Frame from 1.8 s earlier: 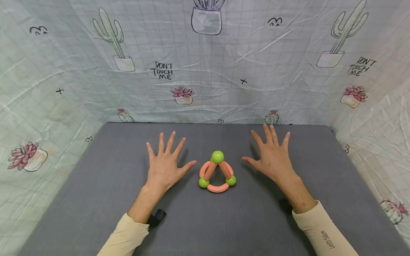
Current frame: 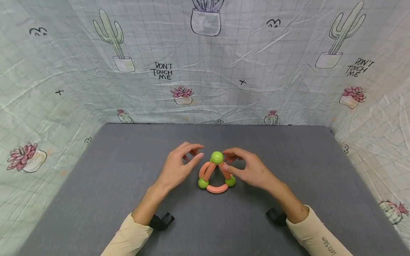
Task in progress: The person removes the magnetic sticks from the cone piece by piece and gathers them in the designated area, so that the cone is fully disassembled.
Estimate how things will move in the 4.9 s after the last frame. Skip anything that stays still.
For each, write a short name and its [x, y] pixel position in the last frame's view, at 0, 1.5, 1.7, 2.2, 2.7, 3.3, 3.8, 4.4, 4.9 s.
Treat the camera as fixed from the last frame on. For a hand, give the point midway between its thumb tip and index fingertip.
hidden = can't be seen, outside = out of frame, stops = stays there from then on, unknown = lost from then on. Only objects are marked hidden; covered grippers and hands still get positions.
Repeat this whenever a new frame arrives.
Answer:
green magnetic ball: [217, 157] [217, 157] [217, 157] [217, 157] [218, 157] [217, 157] [213, 157] [197, 153] [189, 151]
left hand: [203, 153] [216, 157] [217, 158] [218, 159] [220, 160] [218, 160] [214, 159] [197, 153] [189, 150]

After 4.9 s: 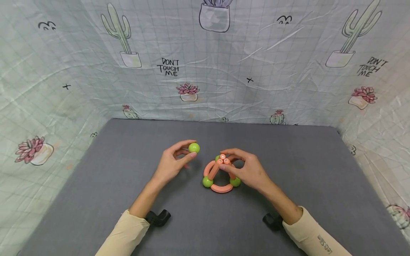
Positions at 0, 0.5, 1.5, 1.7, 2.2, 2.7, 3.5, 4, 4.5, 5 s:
green magnetic ball: [194, 149] [189, 148] [178, 146] [177, 146] [172, 146] stops
left hand: [194, 148] [189, 148] [177, 147] [176, 147] [170, 147] [168, 149] [173, 146] [190, 151] [202, 158] [212, 166]

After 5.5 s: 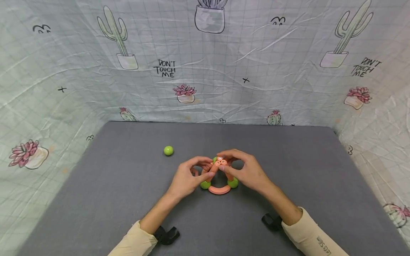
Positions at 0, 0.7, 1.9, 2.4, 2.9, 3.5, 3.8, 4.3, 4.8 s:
straight salmon-pink magnetic stick: [212, 171] [210, 172] [195, 176] [192, 177] [191, 174] [189, 174] [189, 174] [188, 178] [188, 179]
left hand: [212, 168] [212, 168] [194, 174] [191, 177] [189, 175] [186, 175] [185, 176] [185, 180] [185, 180]
right hand: [218, 163] [218, 163] [217, 162] [218, 160] [219, 158] stops

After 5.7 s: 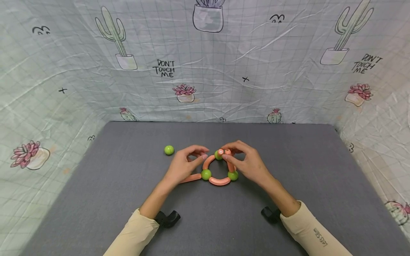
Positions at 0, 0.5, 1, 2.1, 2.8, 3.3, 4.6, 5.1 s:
straight salmon-pink magnetic stick: [231, 163] [230, 162] [232, 163] [235, 162] [237, 162] [239, 163] [249, 171] [250, 175]
straight salmon-pink magnetic stick: [221, 151] [221, 152] [221, 153] [220, 167] stops
left hand: [206, 155] [217, 151] [220, 153] [220, 170] [221, 174] stops
right hand: [221, 154] [222, 154] [225, 154] [231, 155] [234, 156] [237, 157] [249, 171] [250, 176]

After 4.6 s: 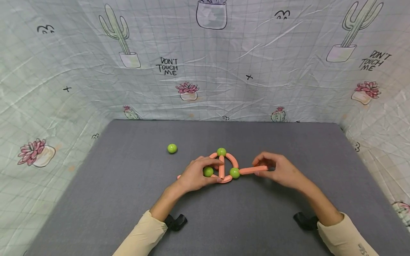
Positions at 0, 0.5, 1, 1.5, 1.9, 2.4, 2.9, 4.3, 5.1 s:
straight salmon-pink magnetic stick: [222, 167] [222, 167] [222, 168] [222, 168] [222, 168] [222, 168] [222, 167] [215, 157] [210, 150]
left hand: [221, 173] [221, 173] [220, 173] [221, 173] [222, 174] [223, 174] [225, 174] [216, 158] [208, 149]
right hand: [253, 170] [254, 175] [253, 176] [245, 166] [237, 160] [228, 156] [222, 154] [219, 154] [217, 155]

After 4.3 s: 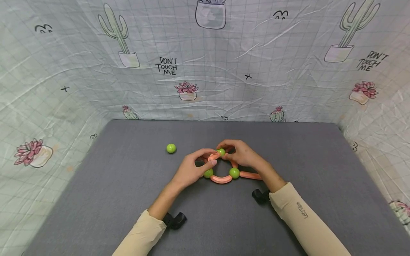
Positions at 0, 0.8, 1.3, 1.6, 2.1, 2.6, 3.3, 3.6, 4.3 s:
straight salmon-pink magnetic stick: [214, 157] [209, 150] [208, 151] [207, 150] [206, 148] [201, 150] [190, 153] [187, 156] [177, 159]
left hand: [215, 158] [207, 149] [206, 151] [205, 150] [202, 148] [197, 150] [185, 153] [181, 155] [172, 158]

